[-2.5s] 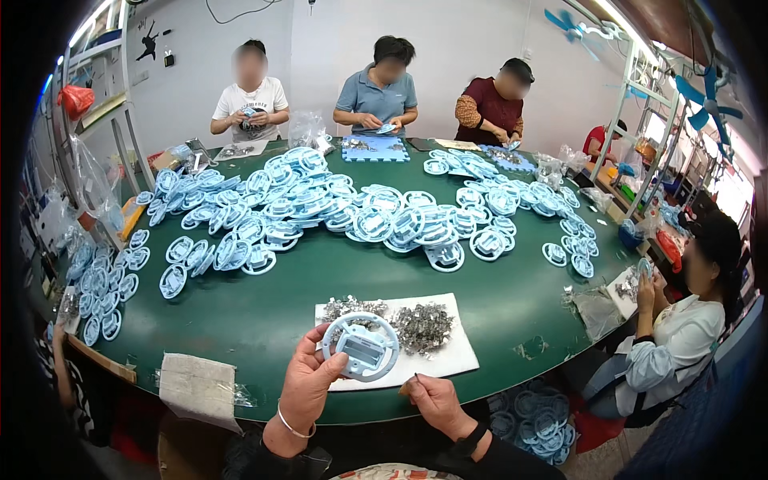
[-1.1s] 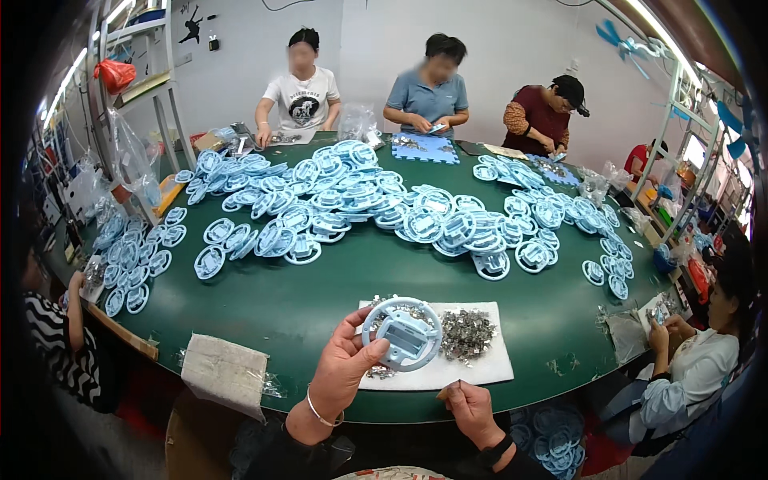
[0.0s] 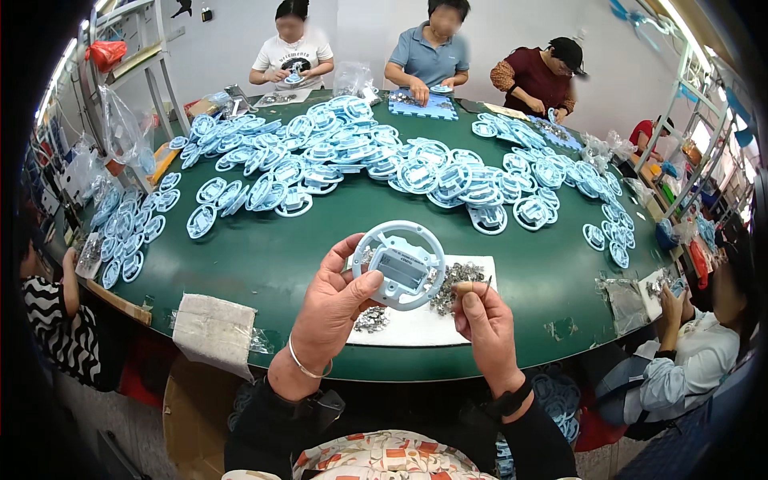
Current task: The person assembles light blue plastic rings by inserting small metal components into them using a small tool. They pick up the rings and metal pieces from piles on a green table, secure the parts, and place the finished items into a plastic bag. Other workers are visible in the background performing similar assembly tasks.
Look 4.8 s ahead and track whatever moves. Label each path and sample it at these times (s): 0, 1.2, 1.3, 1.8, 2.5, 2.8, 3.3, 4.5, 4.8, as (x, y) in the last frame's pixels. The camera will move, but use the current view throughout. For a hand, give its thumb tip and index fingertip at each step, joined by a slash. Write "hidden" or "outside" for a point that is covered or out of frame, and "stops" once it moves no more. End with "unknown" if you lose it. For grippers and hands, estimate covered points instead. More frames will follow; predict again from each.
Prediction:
light blue plastic ring: (400, 265) (416, 270) (419, 274) (412, 274) (415, 275) (418, 285) (417, 291) (420, 285) (422, 285)
small thin metal tool: (488, 286) (478, 263) (481, 265) hidden hidden hidden hidden hidden hidden
left hand: (376, 271)/(370, 238) (389, 269)/(391, 252) (385, 266)/(393, 250) (392, 272)/(394, 251) (392, 270)/(395, 251) (392, 273)/(399, 256) (405, 283)/(406, 259) stops
right hand: (472, 293)/(454, 291) (456, 276)/(445, 277) (455, 278)/(444, 279) (449, 281)/(441, 281) (456, 279)/(445, 278) (457, 284)/(446, 286) (445, 289)/(438, 291) (459, 288)/(448, 287) (460, 286)/(450, 288)

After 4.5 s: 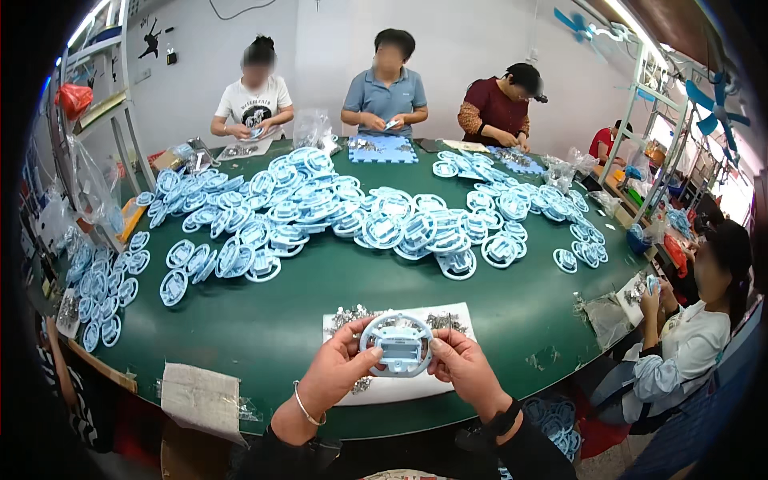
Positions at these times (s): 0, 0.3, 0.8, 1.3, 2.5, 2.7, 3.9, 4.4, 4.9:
light blue plastic ring: (396, 344) (398, 345) (389, 337) (393, 344) (397, 344) (395, 345) (371, 319) (352, 330) (354, 334)
small thin metal tool: hidden hidden hidden hidden (456, 334) (452, 338) (514, 326) hidden hidden
left hand: (379, 351)/(376, 323) (380, 353)/(378, 322) (361, 333)/(365, 316) (362, 329)/(371, 314) (387, 353)/(382, 316) (403, 360)/(370, 309) (338, 293)/(361, 289) (313, 302)/(337, 299) (314, 306)/(339, 304)
right hand: (435, 342)/(424, 342) (436, 341)/(426, 343) (425, 348)/(416, 349) (426, 343)/(417, 344) (434, 345)/(426, 344) (430, 346)/(423, 346) (503, 328)/(482, 336) (540, 331)/(524, 337) (533, 333)/(517, 340)

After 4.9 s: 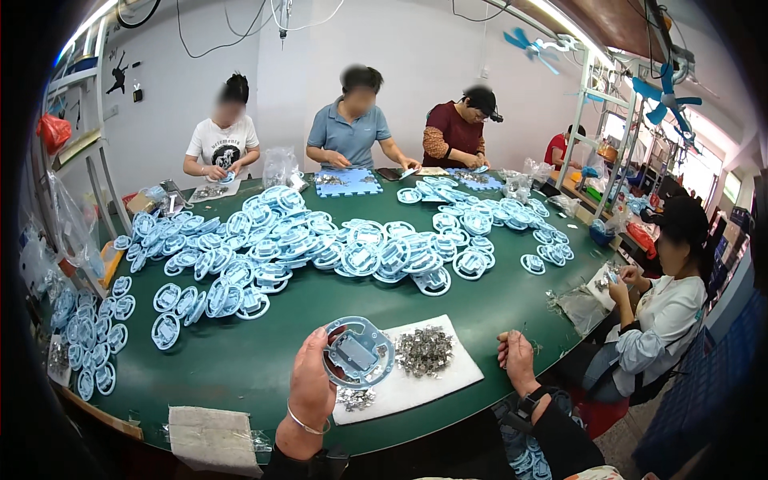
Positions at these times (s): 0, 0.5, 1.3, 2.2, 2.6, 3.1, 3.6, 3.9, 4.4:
light blue plastic ring: (356, 352) (358, 355) (370, 356) (379, 355) (384, 356) (384, 356) (381, 355) (354, 351) (325, 351)
left hand: (317, 330)/(338, 326) (318, 333)/(339, 329) (332, 332)/(352, 328) (344, 329)/(364, 330) (351, 330)/(368, 328) (351, 331)/(369, 329) (346, 332)/(364, 327) (313, 331)/(333, 325) (295, 346)/(305, 331)

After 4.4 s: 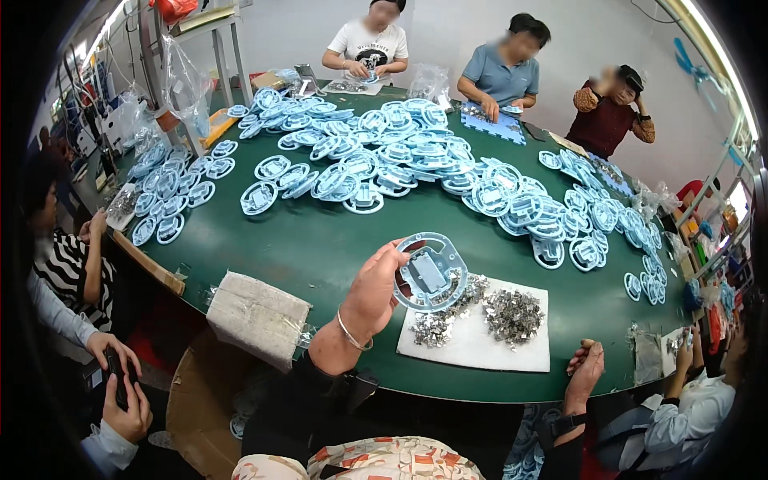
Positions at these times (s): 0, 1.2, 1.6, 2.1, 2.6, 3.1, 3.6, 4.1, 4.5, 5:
light blue plastic ring: (428, 272) (228, 359) (239, 380) hidden hidden hidden hidden hidden hidden hidden
light blue plastic ring: hidden hidden hidden hidden hidden hidden (484, 197) (506, 210) (522, 315) (510, 366)
small thin metal tool: hidden hidden hidden hidden hidden hidden hidden hidden (591, 346) (560, 372)
left hand: (401, 255)/(417, 245) (196, 332)/(218, 333) (219, 356)/(235, 362) (193, 337)/(208, 350) (405, 249)/(400, 255) (473, 216)/(484, 182) (474, 211)/(482, 203) (499, 208)/(496, 212) (510, 299)/(513, 310) (487, 351)/(497, 345)
right hand: (601, 344)/(584, 344) (605, 335)/(591, 336) (604, 333)/(591, 333) (603, 341)/(588, 340) (593, 345)/(577, 346) (591, 348)/(574, 348) (586, 349)/(570, 348) (592, 348)/(579, 343) (578, 343)/(569, 338) (539, 374)/(529, 375)

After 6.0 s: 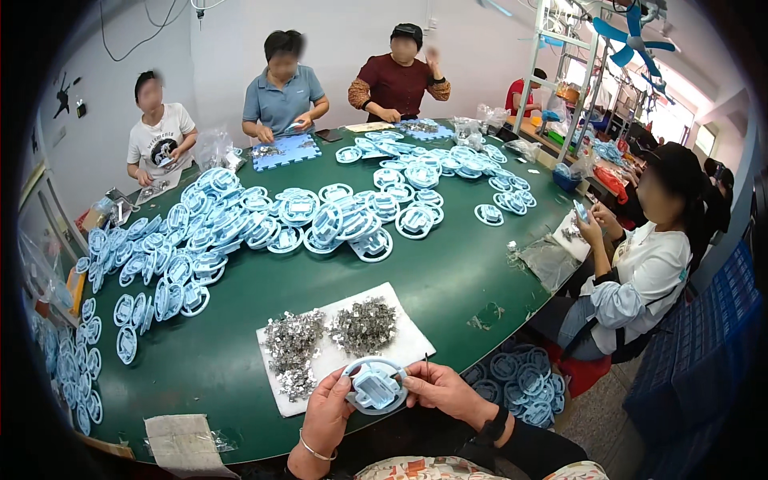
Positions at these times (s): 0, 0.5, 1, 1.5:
small thin metal tool: (426, 360) (412, 372) (417, 371) hidden

